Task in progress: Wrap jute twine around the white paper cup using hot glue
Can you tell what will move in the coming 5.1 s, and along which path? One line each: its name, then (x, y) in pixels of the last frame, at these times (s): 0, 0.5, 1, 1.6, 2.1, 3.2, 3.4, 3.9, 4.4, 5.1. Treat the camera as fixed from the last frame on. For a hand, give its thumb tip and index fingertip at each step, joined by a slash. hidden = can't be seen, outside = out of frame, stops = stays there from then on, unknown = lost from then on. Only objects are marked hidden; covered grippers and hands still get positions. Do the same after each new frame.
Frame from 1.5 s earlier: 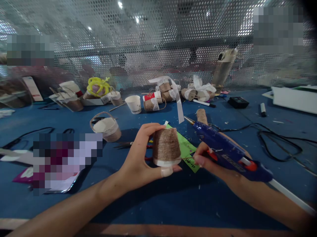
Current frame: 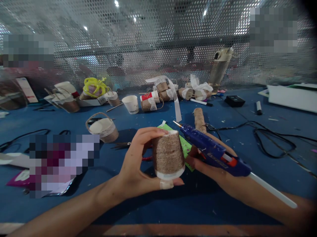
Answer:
twine-wrapped paper cup: (169, 155) (168, 155) (166, 150) (163, 151) (151, 146) (153, 149) (152, 150) (150, 149) (151, 149) (148, 148)
blue hot glue gun: (214, 152) (208, 150) (213, 155) (220, 164) (228, 178) (228, 190) (228, 190) (227, 184) (228, 189) (221, 165)
left hand: (179, 186)/(164, 137) (179, 188)/(166, 137) (174, 177)/(168, 129) (171, 180)/(164, 131) (162, 177)/(147, 129) (164, 180)/(153, 130) (164, 180)/(152, 131) (162, 184)/(148, 130) (161, 181)/(151, 131) (155, 185)/(146, 127)

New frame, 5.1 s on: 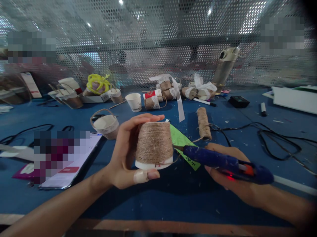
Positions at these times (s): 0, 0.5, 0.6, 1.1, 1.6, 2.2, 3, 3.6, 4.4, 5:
twine-wrapped paper cup: (155, 145) (163, 143) (162, 141) (161, 140) (166, 145) (170, 148) (174, 150) (174, 142) (170, 144) (164, 143)
blue hot glue gun: (225, 165) (221, 150) (220, 151) (234, 150) (233, 146) (225, 144) (224, 144) (224, 144) (222, 162) (214, 146)
left hand: (161, 181)/(153, 124) (172, 175)/(160, 124) (172, 175)/(159, 123) (169, 167)/(157, 121) (170, 171)/(161, 126) (175, 179)/(162, 127) (182, 188)/(165, 129) (176, 166)/(168, 123) (177, 163)/(167, 126) (166, 166)/(160, 124)
right hand: (205, 169)/(218, 173) (194, 165)/(190, 145) (192, 170)/(191, 148) (197, 159)/(202, 155) (197, 150)/(203, 150) (195, 152)/(202, 146) unknown

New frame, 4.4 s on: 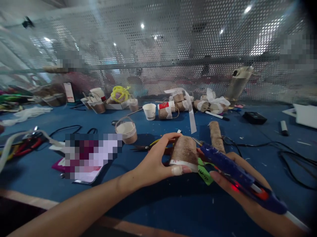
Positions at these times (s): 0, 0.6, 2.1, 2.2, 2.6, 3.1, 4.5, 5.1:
twine-wrapped paper cup: (185, 153) (181, 151) (174, 140) (174, 140) (174, 142) (176, 148) (175, 155) (173, 154)
blue hot glue gun: (239, 178) (229, 161) (256, 154) (253, 159) (252, 169) (253, 184) (252, 204) (250, 198)
left hand: (191, 173)/(182, 136) (183, 173)/(178, 134) (181, 157)/(174, 127) (181, 157)/(173, 127) (177, 168)/(168, 124) (178, 176)/(170, 127) (181, 188)/(174, 134) (181, 193)/(172, 133)
right hand: (212, 171)/(211, 162) (210, 163)/(208, 149) (228, 154)/(228, 159) (224, 157)/(225, 159) (220, 171)/(230, 179) (223, 181)/(241, 191) (228, 198)/(244, 200) (226, 196)/(244, 197)

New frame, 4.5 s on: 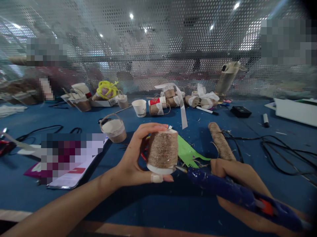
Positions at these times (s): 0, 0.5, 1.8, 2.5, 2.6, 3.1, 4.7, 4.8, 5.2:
twine-wrapped paper cup: (163, 152) (160, 152) (164, 151) (161, 148) (159, 143) (170, 151) (175, 155) (176, 156) (178, 157)
blue hot glue gun: (237, 194) (235, 189) (234, 189) (233, 185) (229, 178) (236, 161) (230, 155) (228, 154) (224, 154)
left hand: (169, 185)/(161, 131) (168, 191)/(159, 130) (168, 184)/(162, 130) (161, 183)/(157, 127) (159, 178)/(153, 124) (174, 183)/(165, 131) (181, 187)/(169, 137) (182, 188)/(169, 137) (186, 190)/(171, 137)
right hand: (216, 190)/(230, 191) (214, 188)/(230, 189) (208, 182)/(230, 189) (211, 184)/(227, 187) (210, 182)/(228, 187) (202, 169)/(205, 143) (199, 158)/(205, 159) (198, 158)/(205, 158) (198, 161)/(204, 157)

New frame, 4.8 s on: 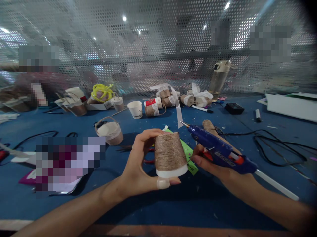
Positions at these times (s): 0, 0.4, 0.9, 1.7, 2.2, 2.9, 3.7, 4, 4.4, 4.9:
twine-wrapped paper cup: (170, 155) (172, 155) (171, 154) (172, 150) (170, 151) (163, 149) (155, 149) stops
blue hot glue gun: (220, 150) (216, 150) (213, 153) (219, 165) (218, 170) (222, 169) (227, 177) (227, 180) (227, 185) (225, 180)
left hand: (177, 185)/(162, 137) (181, 187)/(164, 137) (179, 185)/(165, 136) (175, 173)/(169, 132) (175, 171)/(169, 135) (169, 171)/(164, 131) (160, 179)/(150, 129) (164, 178)/(155, 131) (167, 178)/(161, 134) (166, 179)/(159, 132)
right hand: (192, 155)/(199, 156) (192, 158)/(199, 154) (191, 156)/(194, 147) (195, 165)/(195, 157) (194, 167)/(194, 160) (198, 167)/(202, 165) (206, 179)/(218, 180) (207, 181)/(220, 180) (208, 178)/(220, 181) (206, 180)/(220, 180)

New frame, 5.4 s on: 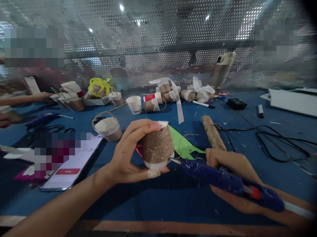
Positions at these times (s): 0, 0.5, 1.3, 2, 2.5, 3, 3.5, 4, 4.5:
twine-wrapped paper cup: (157, 146) (155, 146) (153, 147) (154, 150) (152, 147) (158, 149) (158, 145) (162, 148) (164, 149)
blue hot glue gun: (228, 182) (227, 177) (227, 176) (229, 179) (222, 166) (222, 151) (223, 152) (234, 146) (223, 145)
left hand: (168, 174)/(161, 128) (164, 176)/(154, 126) (163, 181)/(151, 125) (164, 190)/(152, 129) (162, 185)/(150, 126) (173, 184)/(156, 127) (173, 172)/(157, 126) (174, 172)/(163, 129) (177, 178)/(160, 128)
right hand: (206, 178)/(222, 178) (208, 177)/(223, 177) (209, 178)/(224, 178) (210, 184)/(224, 181) (204, 174)/(217, 177) (195, 162)/(191, 148) (192, 163)/(197, 159) (200, 155)/(204, 156) (194, 155)/(199, 157)

